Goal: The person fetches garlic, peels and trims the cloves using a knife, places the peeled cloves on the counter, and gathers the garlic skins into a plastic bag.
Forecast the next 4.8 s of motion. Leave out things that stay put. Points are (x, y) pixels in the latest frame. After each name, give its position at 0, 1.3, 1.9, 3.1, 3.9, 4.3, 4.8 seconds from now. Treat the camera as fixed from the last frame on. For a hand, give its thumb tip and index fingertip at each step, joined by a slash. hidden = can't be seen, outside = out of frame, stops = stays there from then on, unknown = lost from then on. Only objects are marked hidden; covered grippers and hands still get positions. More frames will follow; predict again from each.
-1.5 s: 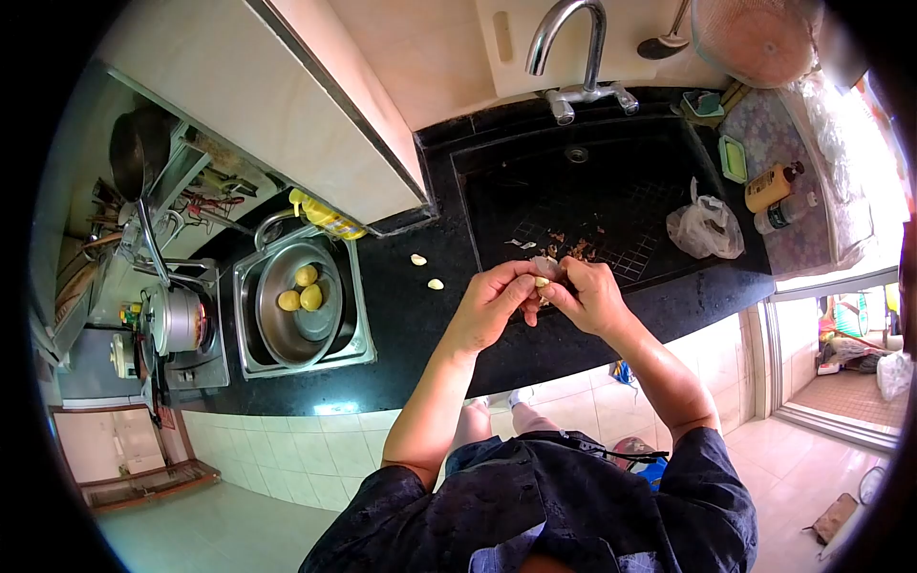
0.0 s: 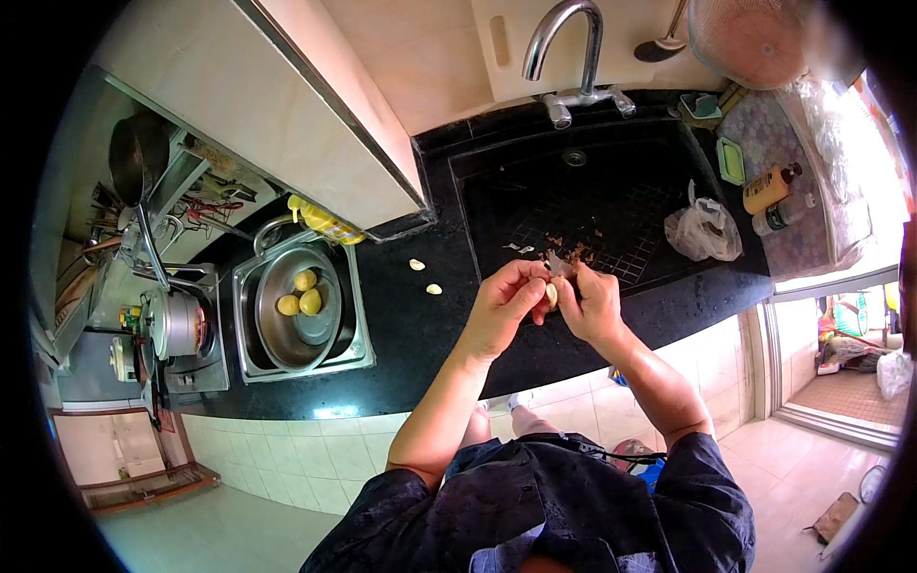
small paring knife: (563, 268) (605, 288) (535, 287) (327, 360) (316, 359) (293, 373) (534, 292)
small garlic clove: (552, 294) (608, 324) hidden hidden (312, 367) (282, 367) (490, 308)
stove control knob: hidden hidden (165, 391) (181, 381) (189, 380) stops
left hand: (538, 279)/(550, 277) (519, 310)/(517, 304) (266, 383)/(264, 380) (188, 379)/(188, 375) (201, 378)/(204, 376) (256, 375)/(268, 355) (484, 317)/(488, 297)
right hand: (552, 279)/(568, 287) (605, 302)/(616, 294) (535, 304)/(547, 300) (325, 370)/(333, 373) (310, 366)/(320, 371) (288, 370)/(286, 371) (506, 328)/(533, 324)

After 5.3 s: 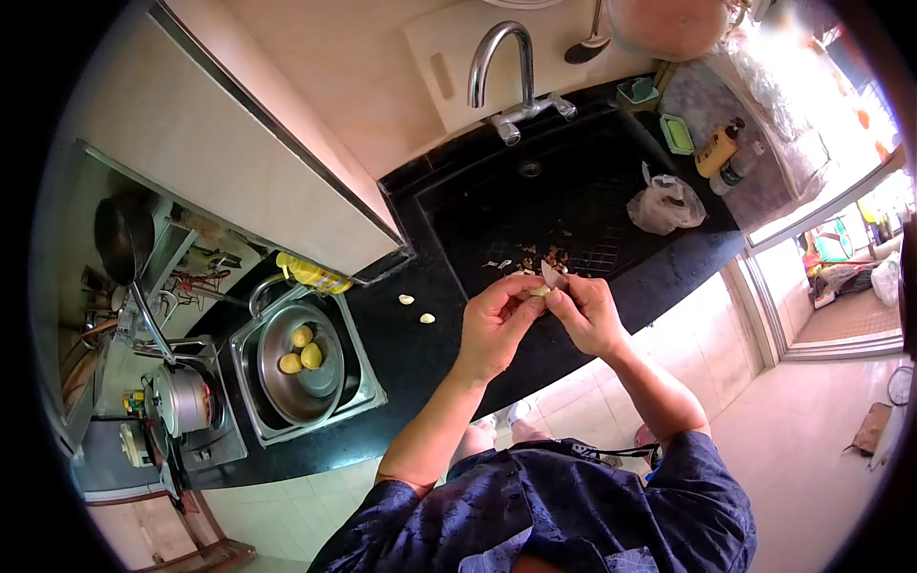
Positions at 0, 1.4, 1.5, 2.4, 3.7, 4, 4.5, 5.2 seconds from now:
small paring knife: (555, 278) (519, 263) (520, 264) (532, 269) (522, 280) (522, 285) (526, 283) (523, 298)
small garlic clove: (540, 291) (503, 274) (506, 274) (516, 274) (509, 291) (508, 301) (499, 307) (509, 313)
left hand: (540, 302)/(543, 284) (494, 278)/(501, 265) (498, 279)/(505, 266) (514, 279)/(516, 265) (509, 298)/(506, 283) (515, 310)/(507, 291) (506, 317)/(492, 301) (509, 323)/(503, 306)
right hand: (545, 296)/(559, 304) (512, 284)/(532, 285) (512, 281)/(530, 286) (528, 277)/(543, 283) (516, 290)/(537, 296) (517, 297)/(539, 302) (520, 298)/(537, 301) (517, 319)/(533, 313)

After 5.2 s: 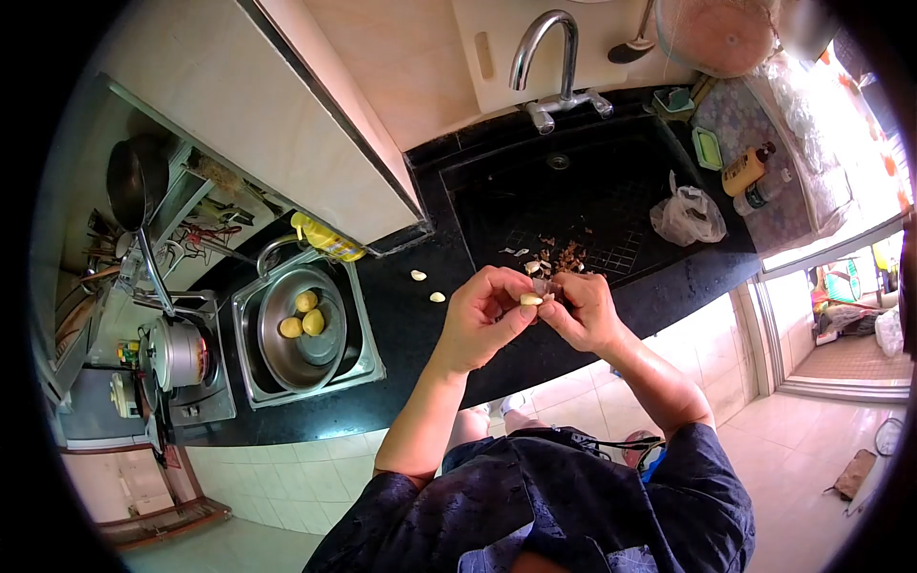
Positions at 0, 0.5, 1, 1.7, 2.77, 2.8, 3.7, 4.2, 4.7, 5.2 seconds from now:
small paring knife: (546, 286) (548, 289) (546, 294) (548, 299) (539, 290) (540, 290) (562, 270) (560, 261) (544, 278) (527, 269)
small garlic clove: (530, 299) (536, 303) (533, 305) (537, 312) (522, 302) (523, 303) (420, 288) (411, 295) stops
left hand: (530, 309)/(527, 291) (535, 314)/(534, 298) (532, 314)/(532, 299) (537, 322)/(539, 302) (525, 316)/(523, 297) (526, 317)/(525, 297) (429, 281)/(423, 273) (529, 270)/(529, 263) (537, 295)/(536, 288) (519, 291)/(521, 283)
right hand: (537, 307)/(553, 303) (539, 309)/(557, 305) (536, 313)/(560, 309) (538, 325)/(568, 313) (533, 304)/(551, 310) (534, 303)/(552, 309) (561, 280)/(575, 278) (565, 272)/(574, 271) (541, 283)/(554, 284) (536, 283)/(544, 291)

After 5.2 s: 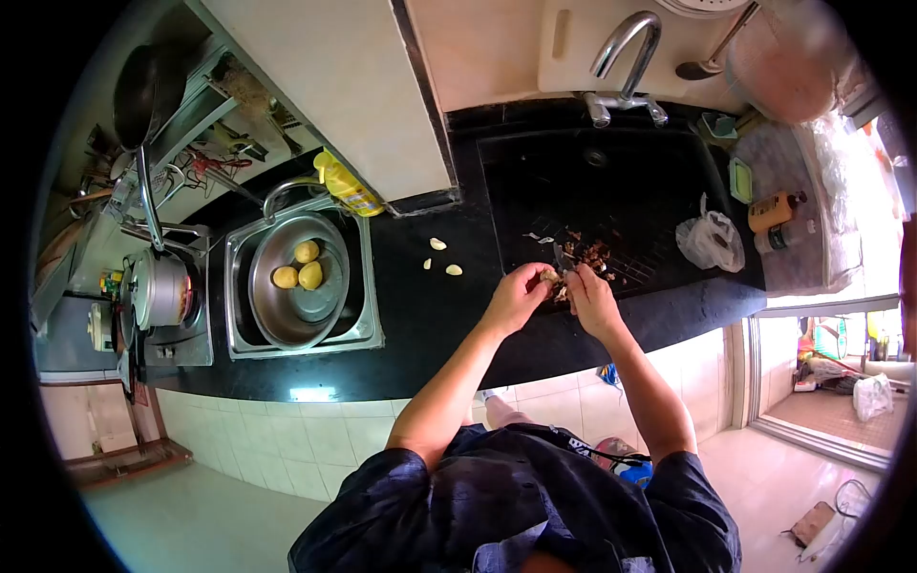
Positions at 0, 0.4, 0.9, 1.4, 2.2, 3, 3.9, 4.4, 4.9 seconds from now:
small paring knife: (562, 261) (575, 250) (597, 244) (573, 284) (561, 277) (581, 285) (589, 261) (580, 261) (579, 264)
plump garlic clove: (549, 278) (568, 263) (586, 260) (557, 299) (549, 287) (570, 280) (577, 268) (574, 269) (569, 273)
left hand: (549, 282)/(552, 274) (563, 264)/(570, 261) (589, 247)/(599, 255) (569, 287)/(569, 299) (552, 290)/(558, 289) (560, 266)/(570, 266) (576, 271)/(586, 269) (574, 266)/(582, 264) (561, 263)/(570, 260)
right hand: (569, 277)/(573, 286) (574, 263)/(576, 273) (587, 258)/(591, 270) (566, 299)/(578, 300) (558, 288)/(567, 298) (584, 298)/(597, 300) (585, 274)/(598, 278) (583, 276)/(593, 285) (576, 278)/(591, 283)

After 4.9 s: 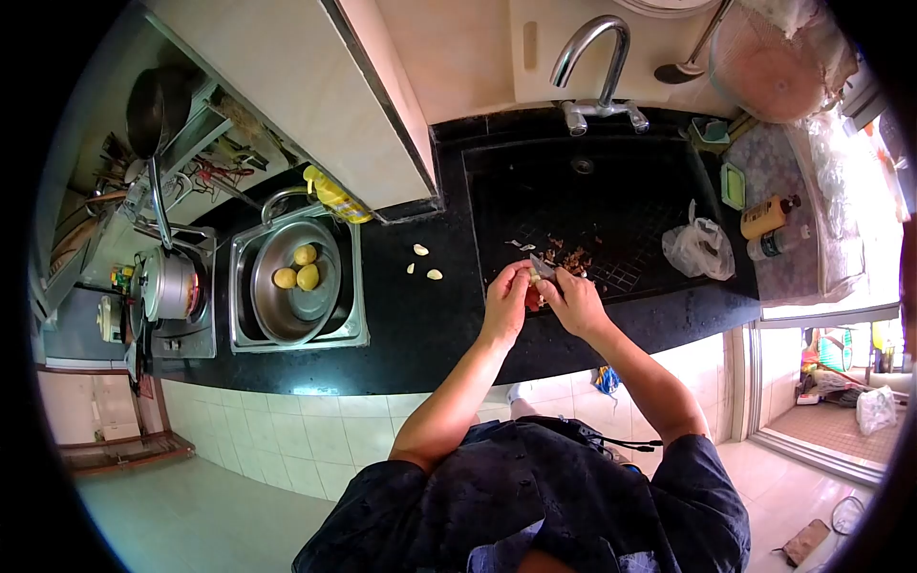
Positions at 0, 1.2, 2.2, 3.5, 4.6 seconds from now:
plump garlic clove: (534, 278) (541, 272) (521, 266) (530, 278) (509, 258)
left hand: (525, 268)/(536, 265) (533, 269)/(541, 267) (514, 261)/(527, 259) (530, 268)/(536, 280) (501, 253)/(513, 246)

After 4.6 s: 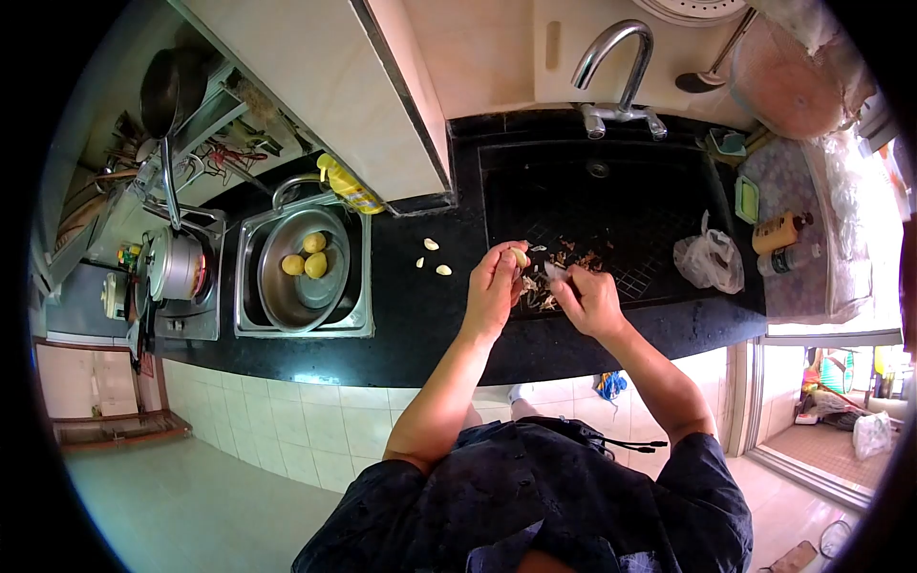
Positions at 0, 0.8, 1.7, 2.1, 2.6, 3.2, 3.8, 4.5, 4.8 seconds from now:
plump garlic clove: (520, 258) (545, 276) (541, 279) (547, 272) (553, 275) (546, 279) (544, 285) (523, 261) (531, 263)
left hand: (513, 253)/(525, 246) (540, 274)/(550, 269) (538, 282)/(548, 277) (544, 278)/(551, 265) (544, 274)/(557, 265) (538, 279)/(555, 269) (538, 281)/(555, 273) (519, 258)/(523, 250) (526, 261)/(530, 253)
right hand: (551, 287)/(570, 290) (544, 285)/(567, 283) (546, 283)/(562, 290) (552, 272)/(564, 283) (559, 270)/(574, 280) (555, 279)/(570, 284) (550, 280)/(569, 288) (554, 274)/(569, 276) (541, 276)/(555, 277)

